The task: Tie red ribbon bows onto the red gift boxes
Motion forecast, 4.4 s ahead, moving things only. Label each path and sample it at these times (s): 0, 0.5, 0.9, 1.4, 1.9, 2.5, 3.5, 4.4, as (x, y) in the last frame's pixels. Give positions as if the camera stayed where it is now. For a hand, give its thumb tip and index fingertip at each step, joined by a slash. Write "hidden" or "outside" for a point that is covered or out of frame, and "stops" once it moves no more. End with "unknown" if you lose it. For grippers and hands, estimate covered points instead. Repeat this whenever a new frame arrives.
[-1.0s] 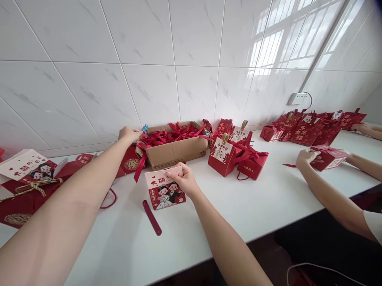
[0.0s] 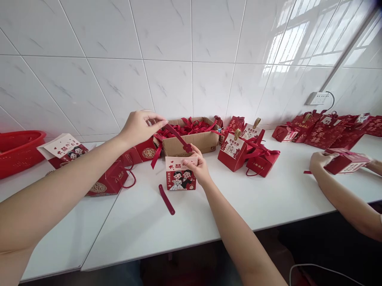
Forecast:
red gift box with cartoon wedding couple: (181, 174) (181, 173) (180, 174) (180, 175) (178, 173) (184, 161) (183, 169) (183, 168)
dark red ribbon strip: (177, 137) (179, 142) (178, 148) (183, 153) (177, 149) (181, 158) hidden hidden
left hand: (166, 123)/(166, 124) (168, 132)/(168, 134) (170, 141)/(171, 137) (185, 152)/(185, 156) (173, 148)/(174, 154) (175, 160)/(168, 160) (180, 157)/(174, 162) (181, 157)/(172, 158)
right hand: (184, 161)/(189, 164) (185, 160)/(187, 161) (182, 162)/(189, 165) (182, 162)/(189, 164) (183, 161)/(184, 160) (190, 161)/(187, 161) (190, 158)/(190, 156) (189, 159)/(188, 157)

